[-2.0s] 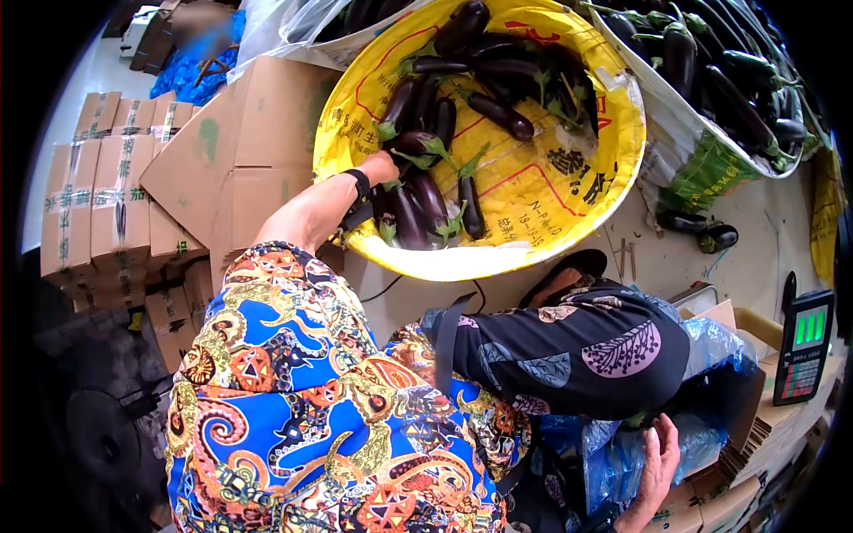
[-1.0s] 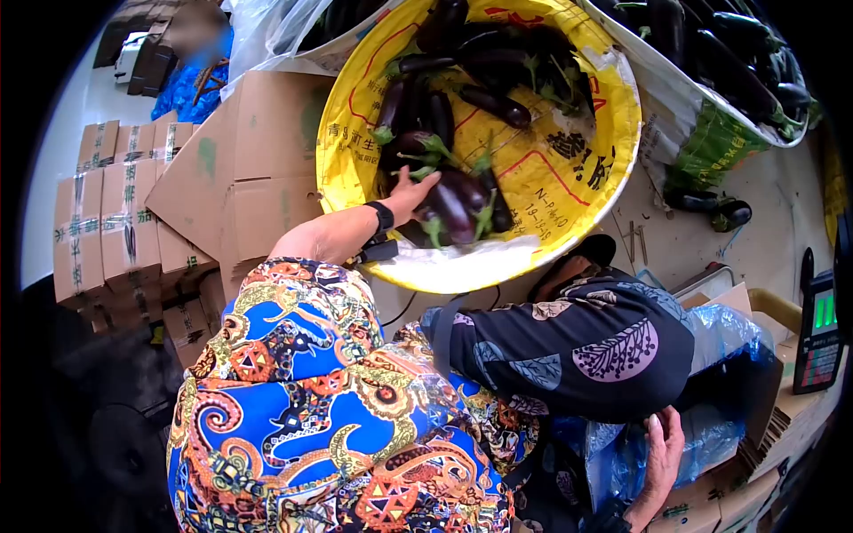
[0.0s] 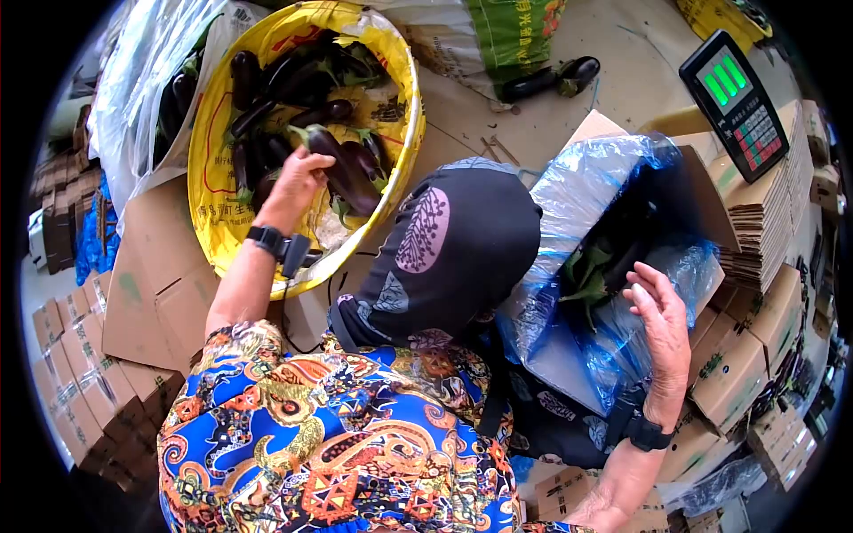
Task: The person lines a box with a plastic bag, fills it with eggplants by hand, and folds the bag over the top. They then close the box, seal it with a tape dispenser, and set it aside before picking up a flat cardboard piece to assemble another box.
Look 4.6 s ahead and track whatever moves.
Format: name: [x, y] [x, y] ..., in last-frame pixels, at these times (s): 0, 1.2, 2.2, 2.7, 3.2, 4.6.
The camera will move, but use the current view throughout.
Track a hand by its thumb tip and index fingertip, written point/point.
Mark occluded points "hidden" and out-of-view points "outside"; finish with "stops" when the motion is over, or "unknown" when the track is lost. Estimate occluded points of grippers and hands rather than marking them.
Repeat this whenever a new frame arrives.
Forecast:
large purple eggplant: [341, 169] [721, 263] [642, 301] [607, 315] [620, 312] [665, 359]
dark purple eggplant: hidden [356, 204] [356, 204] [356, 204] [356, 204] [466, 117]
purple eggplant with long stem: hidden [335, 183] [335, 183] [310, 172] [313, 144] hidden
left hand: [327, 157]/[325, 144] [406, 31]/[426, 24] [321, 185]/[320, 186] [290, 180]/[308, 182] [294, 166]/[309, 157] [405, 36]/outside
right hand: [637, 285]/[638, 265] [728, 285]/[736, 237] [579, 269]/[591, 259] [611, 306]/[600, 277] [630, 311]/[619, 282] [705, 375]/[685, 346]

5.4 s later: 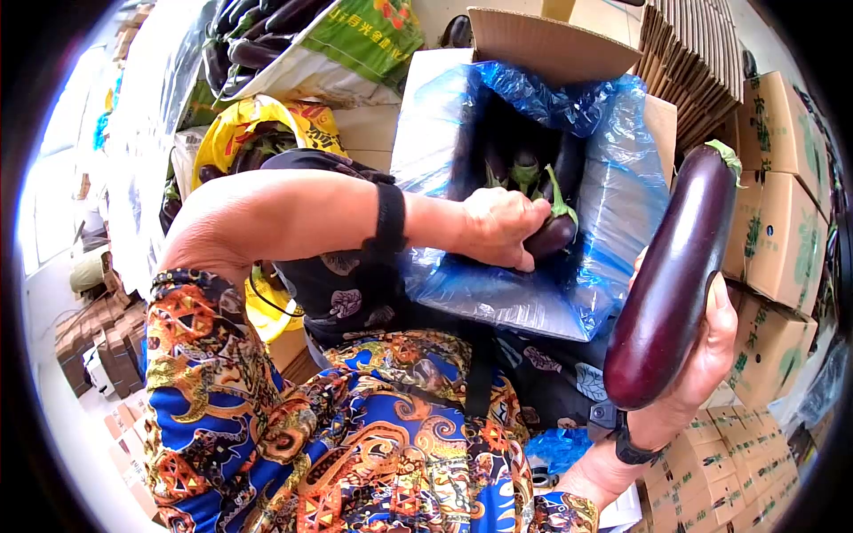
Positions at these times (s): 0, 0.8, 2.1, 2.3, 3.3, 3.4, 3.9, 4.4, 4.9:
large purple eggplant: [673, 274] [647, 261] [519, 252] [521, 225] [505, 210] stops
dark purple eggplant: [548, 236] [545, 251] [524, 246] [524, 246] [524, 246] [524, 246] [524, 246] [524, 246] hidden
blue plastic liner bag: [530, 203] [530, 203] [530, 203] [528, 203] [492, 170] [484, 156] [491, 135] [495, 122] [461, 158]
open cardboard box: [533, 189] [533, 189] [533, 189] [533, 189] [514, 180] [506, 167] [490, 130] [496, 122] [465, 151]
left hand: [525, 263]/[528, 217] [519, 258]/[528, 231] [434, 100]/[472, 54] [513, 99]/[526, 84] [492, 23]/[515, 5] [462, 5]/outside outside/[477, 1] outside/[467, 11] [369, 95]/[377, 100]
right hand: [725, 281]/[683, 243] [702, 261]/[668, 223] [529, 229]/[520, 232] [511, 204]/[550, 200] [593, 101]/[598, 76] [605, 88]/[608, 79] [635, 102]/[643, 96] [669, 40]/[665, 55] [675, 102]/[679, 98]

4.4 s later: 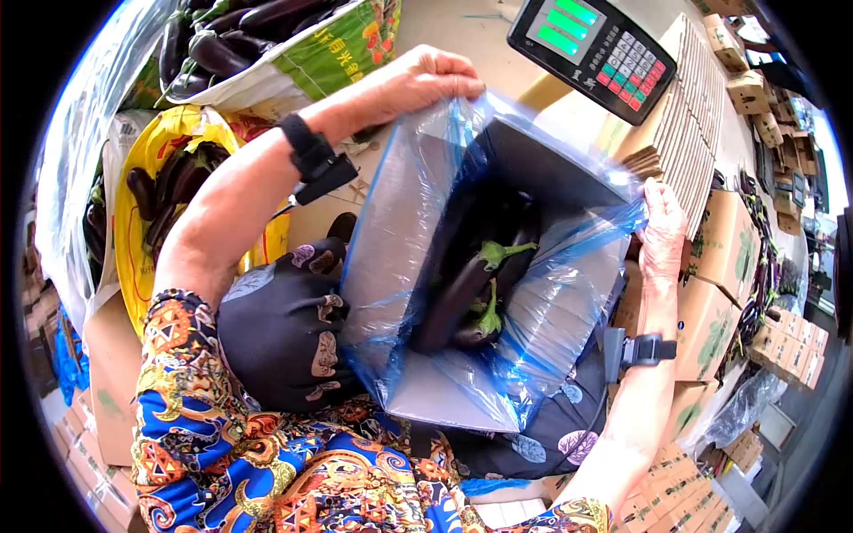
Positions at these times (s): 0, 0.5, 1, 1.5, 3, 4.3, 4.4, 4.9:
purple eggplant: hidden hidden [236, 341] [221, 329] [199, 263] [469, 317] [463, 316] [453, 323]
blue plastic liner bag: [482, 266] [462, 276] stops
open cardboard box: [485, 269] [443, 275] stops
left hand: [485, 92]/[479, 102] [341, 157]/[346, 160] [239, 323]/[242, 307] [234, 314]/[229, 305] [154, 202]/[181, 196] [253, 214]/[263, 210] [258, 216]/[268, 211] [214, 227]/[219, 223]
right hand: [651, 183]/[641, 193] [630, 232]/[634, 224] [535, 304]/[556, 282] [461, 368]/[461, 349] [310, 297]/[312, 273] [464, 291]/[472, 274] [461, 292]/[473, 269] [471, 295]/[479, 268]

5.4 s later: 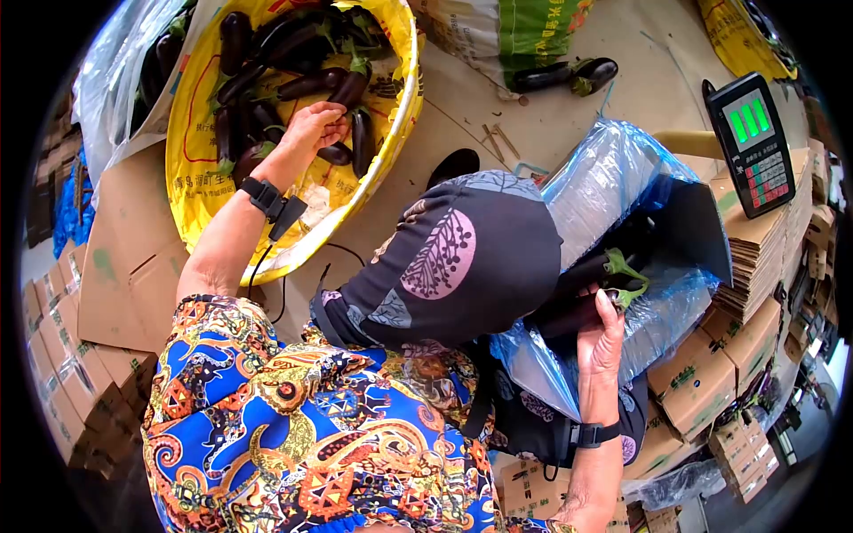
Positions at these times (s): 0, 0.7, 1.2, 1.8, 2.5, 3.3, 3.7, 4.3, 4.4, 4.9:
purple eggplant: [576, 316] [582, 299] [643, 333] [617, 282] [620, 333] [598, 288] hidden hidden hidden [576, 295]
purple eggplant with long stem: [335, 152] [335, 152] [335, 152] [335, 152] [335, 152] [335, 152] [342, 150] [337, 159] [338, 157] [368, 63]
left hand: [338, 110]/[344, 109] [334, 128]/[339, 127] [321, 138]/[329, 137] [344, 157]/[350, 155] [351, 150]/[356, 153] [305, 158]/[304, 154] [329, 132]/[308, 115] [325, 143]/[327, 151] [326, 143]/[327, 151] [356, 38]/[409, 31]
right hand: [601, 297]/[607, 275] [582, 285]/[597, 261] [628, 355]/[661, 323] [610, 285]/[607, 267] [653, 331]/[656, 307] [585, 299]/[615, 275] [586, 302]/[622, 271] [588, 306]/[615, 283] [594, 309]/[619, 289] [674, 305]/[674, 278]

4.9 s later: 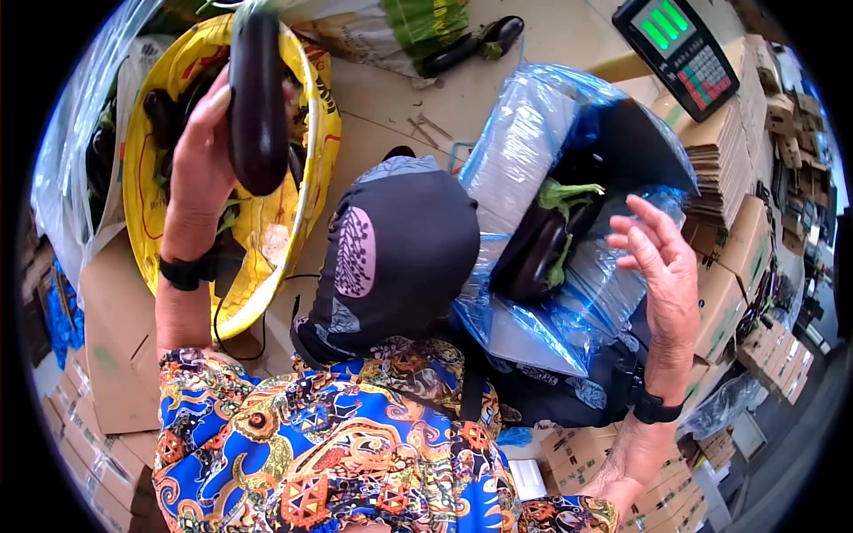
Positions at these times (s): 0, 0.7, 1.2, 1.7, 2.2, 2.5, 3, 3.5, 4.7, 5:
purple eggplant with long stem: [257, 100] [579, 285] [558, 269] [561, 267] [561, 267] [561, 267] [561, 267] [561, 267] [561, 267] [573, 273]
curved purple eggplant: [264, 134] [264, 134] [264, 134] [264, 134] [264, 134] [264, 134] [264, 134] [285, 132] [169, 101] [222, 1]
slim dark eggplant: hidden hidden hidden hidden hidden [263, 175] [278, 219] [291, 203] [291, 203] hidden
left hand: [220, 88]/[271, 59] [416, 75]/[435, 64] [256, 84]/[263, 69] [283, 155]/[281, 157] [286, 163]/[289, 161] [250, 167]/[265, 133] [282, 210]/[281, 186] [282, 159]/[268, 149] [141, 93]/[170, 79] unknown
right hand: [635, 229]/[630, 201] [592, 252]/[618, 228] [563, 247]/[598, 225] [620, 251]/[631, 232] [618, 258]/[626, 240] [604, 255]/[610, 233] [588, 251]/[593, 233] [593, 252]/[600, 235] [582, 199]/[597, 178] [569, 199]/[580, 186]

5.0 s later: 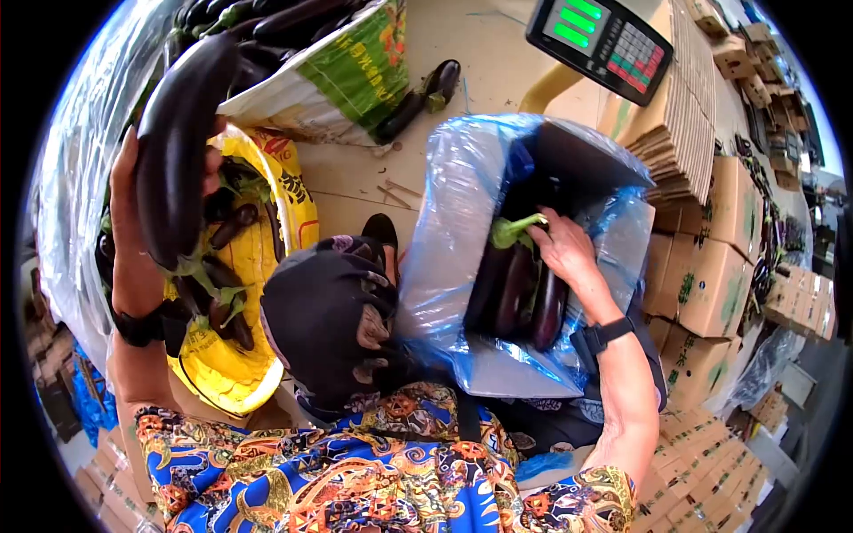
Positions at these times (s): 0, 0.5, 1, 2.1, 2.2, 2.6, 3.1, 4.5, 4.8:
purple eggplant with long stem: [549, 301] [564, 332] [566, 339] [548, 321] [547, 322] [553, 323] [551, 324] [545, 320] [545, 320]
curved purple eggplant: [177, 147] [584, 288] [573, 231] [562, 236] [564, 243] [562, 234] [554, 239] [552, 234] [550, 233]
left hand: [136, 125]/[211, 112] [610, 264]/[571, 224] [571, 243]/[568, 184] [545, 286]/[557, 242] [542, 302]/[572, 252] [547, 296]/[566, 243] [507, 275]/[535, 234] [523, 246]/[530, 236] [525, 271]/[536, 262]
right hand: [532, 231]/[542, 214] [574, 287]/[582, 283] [577, 302]/[581, 294] [561, 282]/[561, 258] [559, 281]/[561, 261] [560, 297]/[567, 256] [537, 288]/[562, 250] [536, 265]/[543, 244] [537, 265]/[543, 250]

